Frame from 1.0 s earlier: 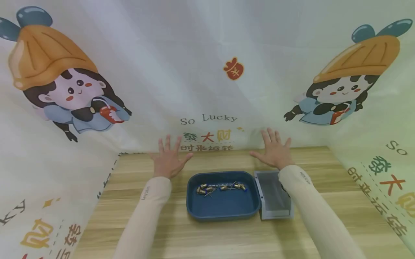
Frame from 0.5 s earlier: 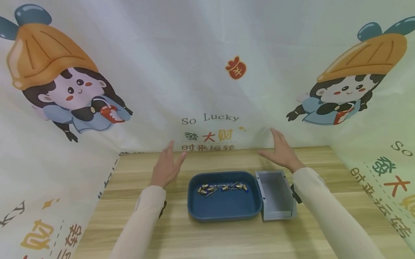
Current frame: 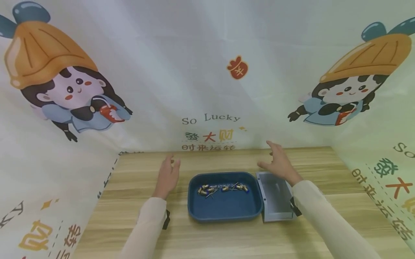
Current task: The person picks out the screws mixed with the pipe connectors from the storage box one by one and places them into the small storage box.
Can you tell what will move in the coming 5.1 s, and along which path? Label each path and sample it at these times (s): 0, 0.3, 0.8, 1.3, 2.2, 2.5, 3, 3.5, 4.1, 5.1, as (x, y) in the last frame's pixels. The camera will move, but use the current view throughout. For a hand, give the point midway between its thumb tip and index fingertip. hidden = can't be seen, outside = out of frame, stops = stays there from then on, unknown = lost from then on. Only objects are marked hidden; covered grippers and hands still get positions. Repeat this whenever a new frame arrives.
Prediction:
thin metal screw: hidden hidden hidden hidden hidden hidden hidden (233, 191) (232, 190) (238, 181)
left hand: (174, 155) (177, 163) (180, 175) (186, 183) stops
right hand: (254, 150) (249, 157) (239, 169) (230, 178) (228, 186) (229, 186) (228, 187) (228, 187) (227, 187) (235, 178)

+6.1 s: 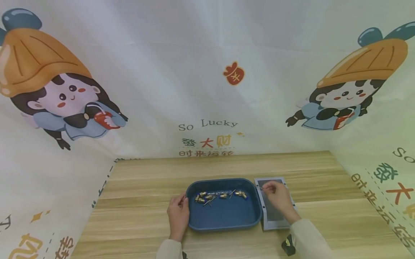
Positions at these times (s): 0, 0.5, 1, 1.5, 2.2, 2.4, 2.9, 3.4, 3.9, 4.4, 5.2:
thin metal screw: (261, 188) (264, 189) (266, 195) hidden hidden hidden hidden hidden hidden hidden hidden
right hand: (256, 185) (259, 187) (258, 191) (257, 194) (258, 194) (257, 192) (255, 185) (245, 182) (236, 185) (228, 190) (227, 189)

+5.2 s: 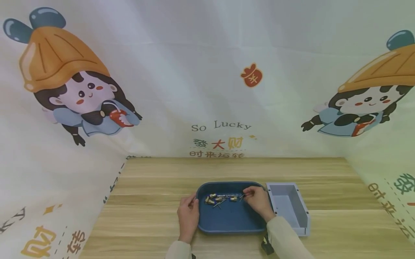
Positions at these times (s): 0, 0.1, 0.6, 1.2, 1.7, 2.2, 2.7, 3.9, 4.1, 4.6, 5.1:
thin metal screw: (242, 197) (242, 197) (243, 196) (244, 199) (240, 202) (238, 204) (237, 203) (242, 196) (245, 195) (260, 192) (271, 193)
right hand: (238, 191) (238, 191) (240, 189) (237, 193) (235, 196) (233, 197) (233, 198) (238, 194) (241, 192) (255, 189) (267, 190)

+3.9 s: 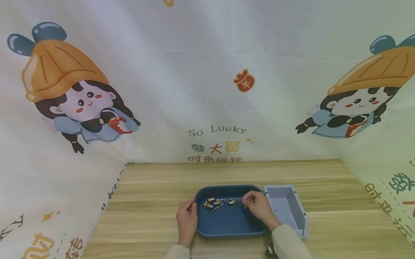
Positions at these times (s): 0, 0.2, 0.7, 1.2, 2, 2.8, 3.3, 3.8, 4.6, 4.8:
thin metal screw: (240, 199) (242, 197) (257, 194) (268, 195) (275, 204) hidden hidden hidden hidden hidden
right hand: (236, 196) (239, 195) (252, 191) (264, 193) (267, 200) (267, 204) (267, 199) (263, 192) (244, 191) (240, 192)

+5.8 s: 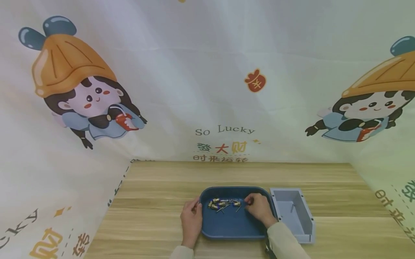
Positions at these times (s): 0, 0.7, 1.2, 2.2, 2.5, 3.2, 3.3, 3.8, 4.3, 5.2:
thin metal screw: hidden hidden (245, 206) (243, 204) (243, 203) (247, 199) (248, 198) (257, 197) (270, 195) (278, 202)
right hand: (239, 199) (240, 201) (238, 202) (236, 198) (237, 197) (241, 195) (242, 194) (251, 192) (263, 192) (270, 198)

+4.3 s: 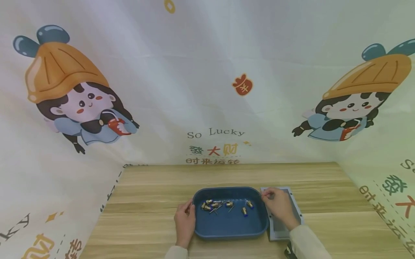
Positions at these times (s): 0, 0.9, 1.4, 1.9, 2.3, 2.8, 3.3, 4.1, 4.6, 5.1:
thin metal screw: (261, 194) (269, 201) (270, 205) hidden hidden hidden hidden hidden hidden hidden
right hand: (254, 191) (261, 197) (262, 200) (262, 203) (262, 203) (262, 203) (262, 201) (257, 190) (245, 193) (236, 198)

